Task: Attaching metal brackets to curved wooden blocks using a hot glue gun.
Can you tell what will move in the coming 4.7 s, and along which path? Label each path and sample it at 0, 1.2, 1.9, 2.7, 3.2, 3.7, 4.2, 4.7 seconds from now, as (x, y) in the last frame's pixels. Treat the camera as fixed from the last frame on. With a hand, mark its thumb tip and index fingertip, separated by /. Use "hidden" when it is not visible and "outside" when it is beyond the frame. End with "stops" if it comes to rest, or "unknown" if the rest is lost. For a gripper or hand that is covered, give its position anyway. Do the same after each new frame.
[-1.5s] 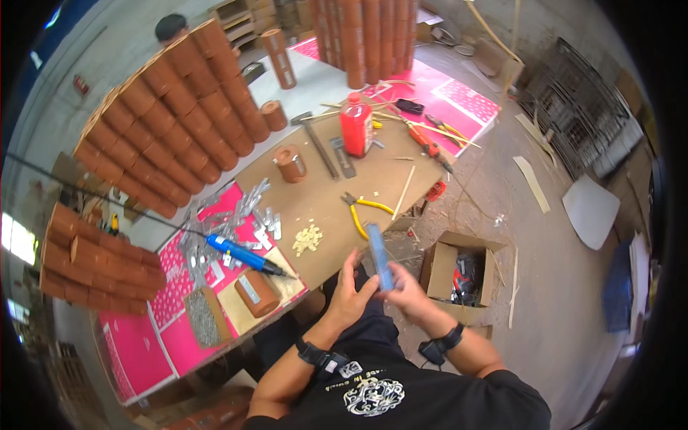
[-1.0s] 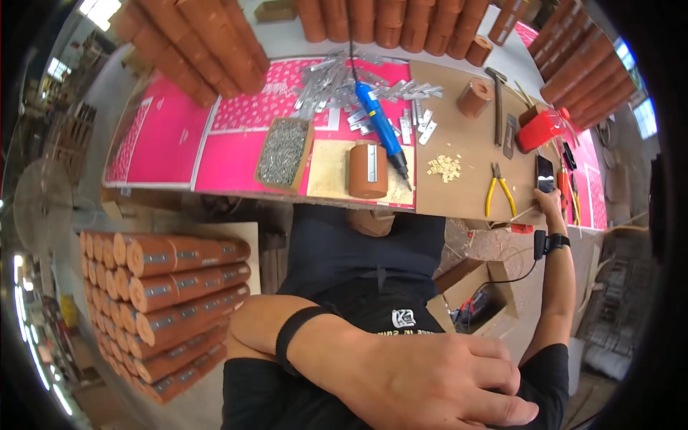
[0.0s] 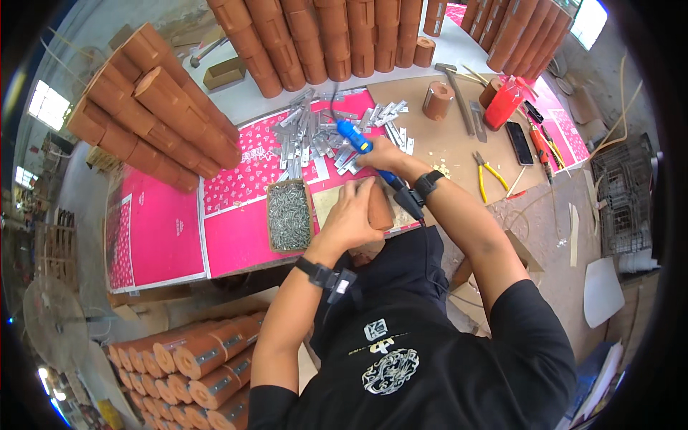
blue electric screwdriver: (368, 154) (430, 156) (417, 163) (423, 156) (425, 153) (424, 152) (428, 154) (419, 139)
flat metal bracket: hidden hidden (345, 143) (345, 154) (370, 191) (366, 191) (367, 200) (374, 196)
left hand: (377, 231)/(367, 179) (368, 230)/(349, 183) (348, 173)/(352, 155) (351, 164)/(351, 152) (371, 195)/(366, 179) (369, 176)/(364, 170) (369, 188)/(364, 181) (371, 187)/(364, 179)
right hand: (360, 166)/(365, 154) (406, 160)/(413, 150) (392, 169)/(396, 158) (398, 160)/(403, 151) (401, 157)/(405, 150) (402, 156)/(406, 148) (406, 157)/(410, 148) (398, 142)/(403, 133)

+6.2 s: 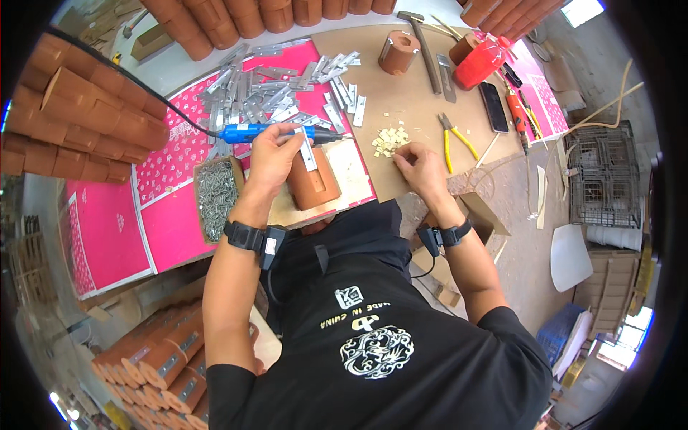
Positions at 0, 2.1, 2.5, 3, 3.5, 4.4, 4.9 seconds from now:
blue electric screwdriver: (277, 133) (277, 133) (274, 134) (276, 132) (394, 98) (403, 128) (401, 126)
flat metal bracket: (306, 150) (313, 169) stops
left hand: (303, 134)/(300, 127) (308, 155)/(301, 143) (311, 162)/(305, 153) (318, 166)/(302, 148) (238, 194)/(230, 182) (222, 192)/(222, 192) (211, 192)/(210, 188)
right hand: (398, 159)/(401, 155) (321, 123)/(317, 108) (286, 131)/(290, 108) (280, 149)/(266, 124) (367, 108)/(368, 91) (372, 136)/(381, 115) (370, 134)/(379, 113)

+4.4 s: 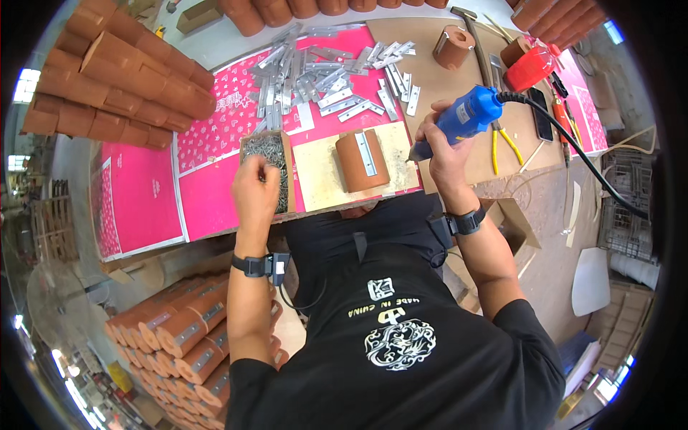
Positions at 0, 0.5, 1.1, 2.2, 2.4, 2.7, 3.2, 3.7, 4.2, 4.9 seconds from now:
blue electric screwdriver: (457, 123) (456, 120) (484, 101) (471, 104) (471, 104) (466, 103) (451, 107) (445, 109) (443, 119) (456, 115)
small metal screw: (264, 166) (264, 166) (343, 171) (368, 175) (367, 173) (374, 160) (371, 162) (368, 161) (362, 159) hidden
left hand: (268, 166)/(268, 166) (256, 164)/(256, 161) (338, 175)/(345, 170) (366, 182)/(366, 175) (367, 181)/(365, 175) (372, 168)/(370, 160) (373, 173)/(367, 156) (386, 185)/(358, 137) (389, 186)/(357, 135) (282, 170)/(277, 162)
right hand: (427, 126)/(436, 106) (424, 124)/(435, 105) (462, 90)/(457, 67) (438, 106)/(430, 77) (435, 109)/(429, 81) (419, 108)/(422, 83) (399, 120)/(401, 92) (390, 124)/(393, 102) (389, 138)/(391, 121) (422, 119)/(427, 102)

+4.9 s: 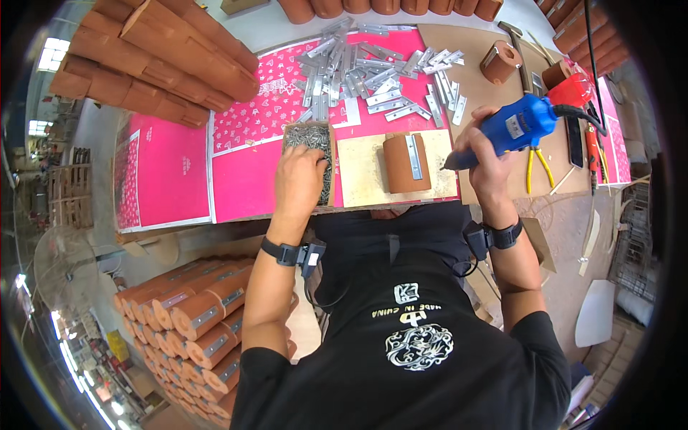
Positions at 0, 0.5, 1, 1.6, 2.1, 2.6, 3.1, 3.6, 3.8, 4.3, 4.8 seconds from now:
blue electric screwdriver: (503, 131) (485, 145) (487, 142) (529, 109) (529, 106) (515, 96) (498, 88) (494, 91) (494, 91) (494, 93) (485, 92)
small metal screw: hidden hidden (302, 147) (404, 160) (408, 159) (413, 148) (409, 144) (421, 137) (421, 136) (418, 138) (414, 138)
left hand: (323, 162)/(319, 154) (318, 162)/(314, 158) (305, 148)/(300, 145) (400, 166)/(400, 161) (404, 166)/(401, 160) (408, 155)/(405, 148) (409, 150)/(406, 142) (413, 160)/(403, 136) (413, 160)/(403, 136) (413, 160)/(405, 136) (420, 163)/(406, 135)
right hand: (471, 131)/(478, 114) (451, 147)/(460, 133) (456, 143)/(463, 130) (504, 102)/(498, 79) (498, 101)/(489, 76) (479, 95)/(476, 74) (456, 92)/(458, 73) (448, 96)/(450, 76) (444, 98)/(447, 77) (445, 102)/(446, 82) (434, 106)/(435, 90)

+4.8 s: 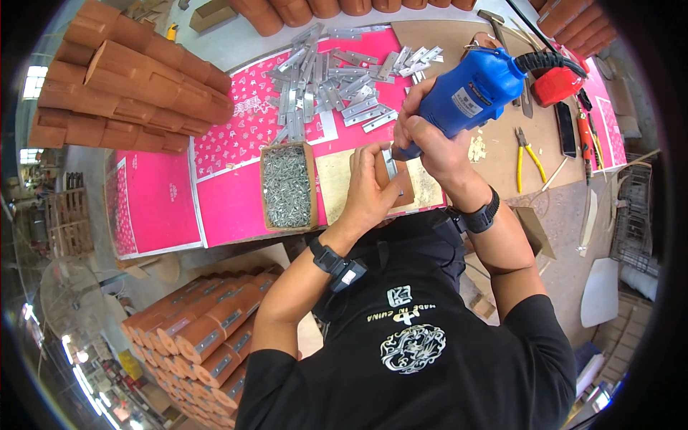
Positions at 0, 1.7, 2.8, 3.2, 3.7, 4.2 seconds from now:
blue electric screwdriver: (464, 101) (466, 131) (444, 105) (442, 109) (460, 109) (454, 132)
brown wooden cylinder block: (391, 178) (393, 175) (307, 339) (300, 334) (296, 327) (296, 327)
flat metal bracket: (391, 170) (401, 171) (320, 346) hidden hidden hidden
left hand: (402, 174)/(385, 146) (394, 180)/(373, 149) (326, 344)/(294, 332) (309, 325)/(292, 342) (317, 325)/(309, 331) (165, 147)/(126, 137)
right hand: (408, 122)/(408, 104) (432, 142)/(436, 124) (421, 115)/(418, 98) (420, 120)/(418, 102) (437, 114)/(437, 98) (428, 142)/(433, 125)

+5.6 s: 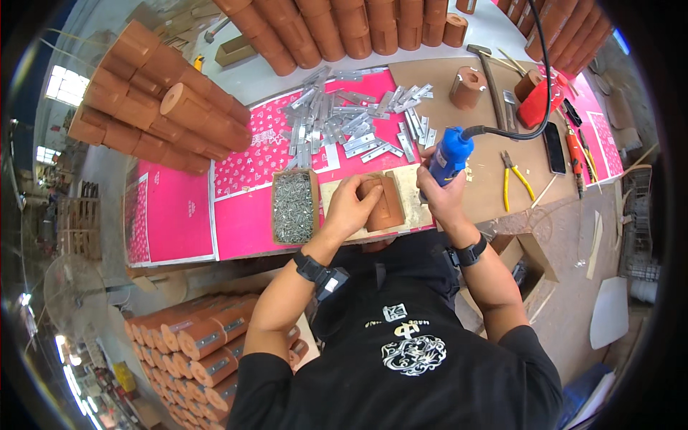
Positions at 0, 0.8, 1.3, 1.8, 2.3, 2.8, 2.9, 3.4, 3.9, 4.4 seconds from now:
blue electric screwdriver: (445, 160) (452, 165) (454, 164) (454, 163) (453, 164) (446, 161) (443, 159) (402, 128) (381, 153) (381, 153)
flat metal bracket: hidden (353, 138) (373, 176) (378, 184) (382, 198) (381, 198) (381, 198) (387, 199) (380, 199) (379, 197)
left hand: (379, 189)/(372, 183) (353, 153)/(347, 142) (378, 176)/(369, 154) (383, 182)/(375, 166) (388, 194)/(380, 179) (342, 189)/(334, 176) (331, 192)/(325, 183) (383, 182)/(379, 174) (377, 189)/(370, 179) (379, 194)/(371, 181)
right hand: (418, 170)/(423, 157) (422, 173)/(427, 159) (423, 171)/(429, 158) (424, 170)/(429, 158) (426, 170)/(433, 156) (429, 165)/(435, 151) (429, 162)/(433, 149) (400, 145)/(413, 122) (419, 161)/(426, 146) (453, 176)/(455, 168)

